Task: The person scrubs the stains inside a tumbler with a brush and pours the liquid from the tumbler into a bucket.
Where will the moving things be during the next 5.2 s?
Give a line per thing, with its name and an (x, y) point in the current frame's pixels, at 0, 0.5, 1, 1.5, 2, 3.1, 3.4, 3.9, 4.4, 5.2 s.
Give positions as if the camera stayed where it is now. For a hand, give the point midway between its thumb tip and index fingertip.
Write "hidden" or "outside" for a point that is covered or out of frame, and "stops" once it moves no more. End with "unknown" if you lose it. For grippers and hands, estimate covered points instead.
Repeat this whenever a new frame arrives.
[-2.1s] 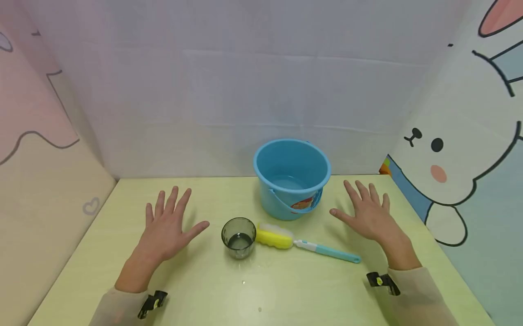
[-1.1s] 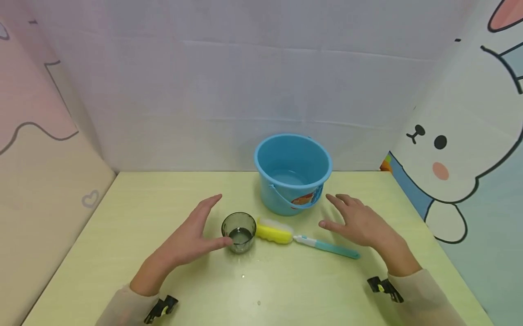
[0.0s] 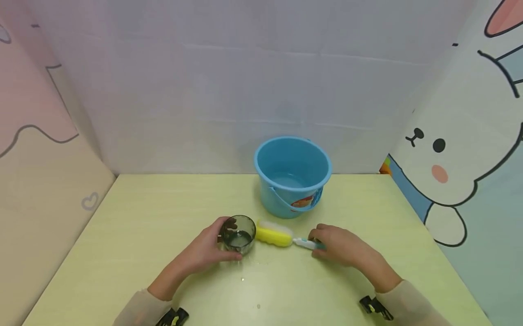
smoky glass tumbler: (239, 235) (239, 234) (239, 235) (239, 235) (243, 236) (258, 242) (261, 243) (265, 244) stops
yellow sponge brush with blue handle: (302, 243) (302, 240) (306, 233) (316, 224) (318, 218) (302, 214) (298, 215) (288, 217) (278, 225) (277, 225)
left hand: (238, 238) (237, 238) (238, 237) (238, 237) (241, 239) (258, 244) (261, 246) stops
right hand: (311, 250) (311, 248) (316, 238) (327, 229) (331, 221) (316, 210) (309, 211) (300, 215) (288, 218) (288, 217)

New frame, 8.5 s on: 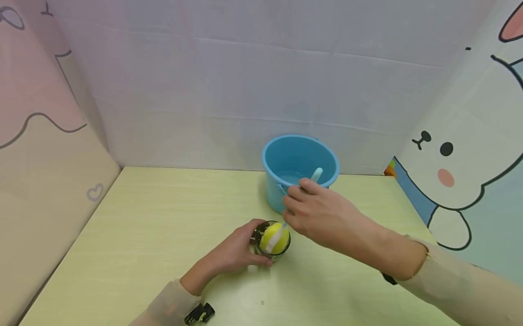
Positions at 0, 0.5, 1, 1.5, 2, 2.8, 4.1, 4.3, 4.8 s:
yellow sponge brush with blue handle: (285, 225) (283, 219) (291, 219) (289, 222) (286, 217) (296, 215) (290, 213) (293, 211) (304, 211)
right hand: (297, 216) (296, 213) (302, 213) (302, 216) (299, 211) (309, 208) (305, 209) (308, 207) (320, 208)

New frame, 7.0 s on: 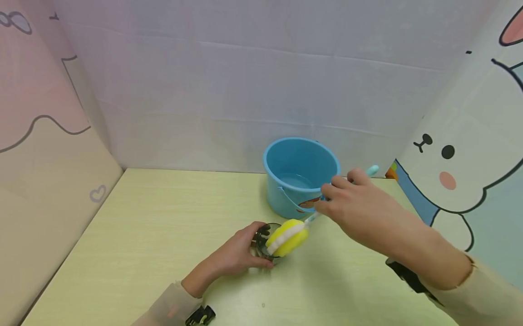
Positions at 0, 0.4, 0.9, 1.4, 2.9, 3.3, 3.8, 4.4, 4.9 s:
yellow sponge brush with blue handle: (313, 218) (303, 217) (303, 208) (308, 210) (331, 212) (339, 218) (344, 222) (350, 225) (342, 232)
right hand: (326, 214) (315, 212) (316, 205) (321, 206) (346, 212) (350, 219) (354, 225) (358, 228) (349, 234)

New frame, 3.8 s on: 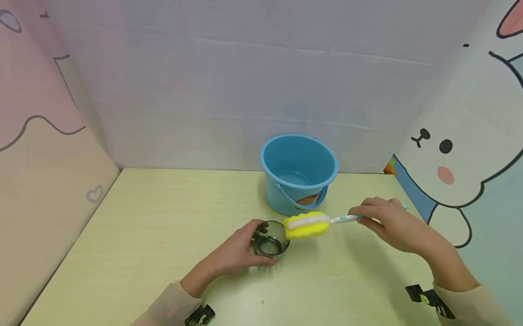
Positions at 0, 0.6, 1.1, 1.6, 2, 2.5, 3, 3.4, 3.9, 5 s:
yellow sponge brush with blue handle: (342, 219) (347, 222) (340, 229) (335, 234) stops
right hand: (352, 222) (356, 224) (347, 231) (342, 235) (342, 235) (341, 236) (340, 236) (342, 230) (345, 213) (341, 154)

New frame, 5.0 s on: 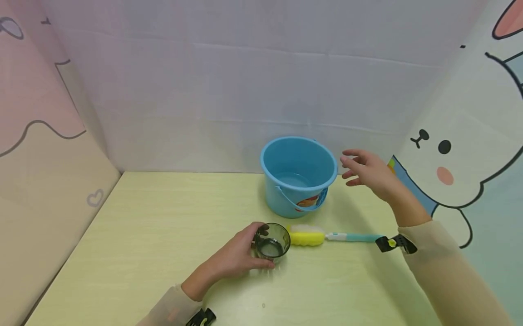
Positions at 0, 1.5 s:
right hand: (340, 156) (327, 154)

